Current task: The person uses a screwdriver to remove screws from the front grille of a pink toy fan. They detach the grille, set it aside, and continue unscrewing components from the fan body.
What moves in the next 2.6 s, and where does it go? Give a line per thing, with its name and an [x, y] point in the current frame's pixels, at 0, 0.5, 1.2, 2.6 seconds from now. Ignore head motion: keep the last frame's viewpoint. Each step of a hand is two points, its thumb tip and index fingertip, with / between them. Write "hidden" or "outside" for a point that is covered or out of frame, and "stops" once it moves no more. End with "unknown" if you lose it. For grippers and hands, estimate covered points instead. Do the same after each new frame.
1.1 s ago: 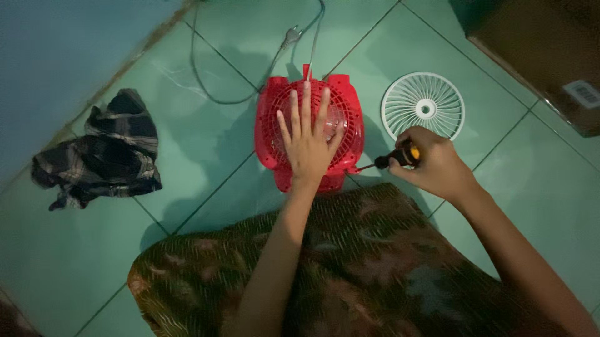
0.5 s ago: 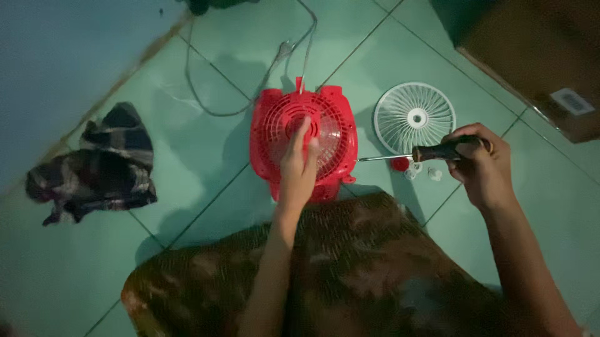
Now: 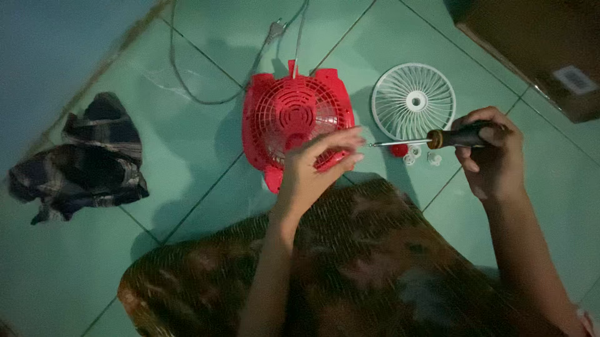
black and orange screwdriver: [442, 139] [438, 144] [442, 154] [436, 176]
small metal screw: [372, 145] [369, 150] [362, 159] [351, 188]
left hand: [359, 158]/[358, 140] [358, 159]/[363, 145] [356, 166]/[356, 150] [353, 193]/[351, 179]
right hand: [484, 130]/[469, 129] [480, 135]/[465, 134] [486, 142]/[474, 145] [461, 183]/[465, 162]

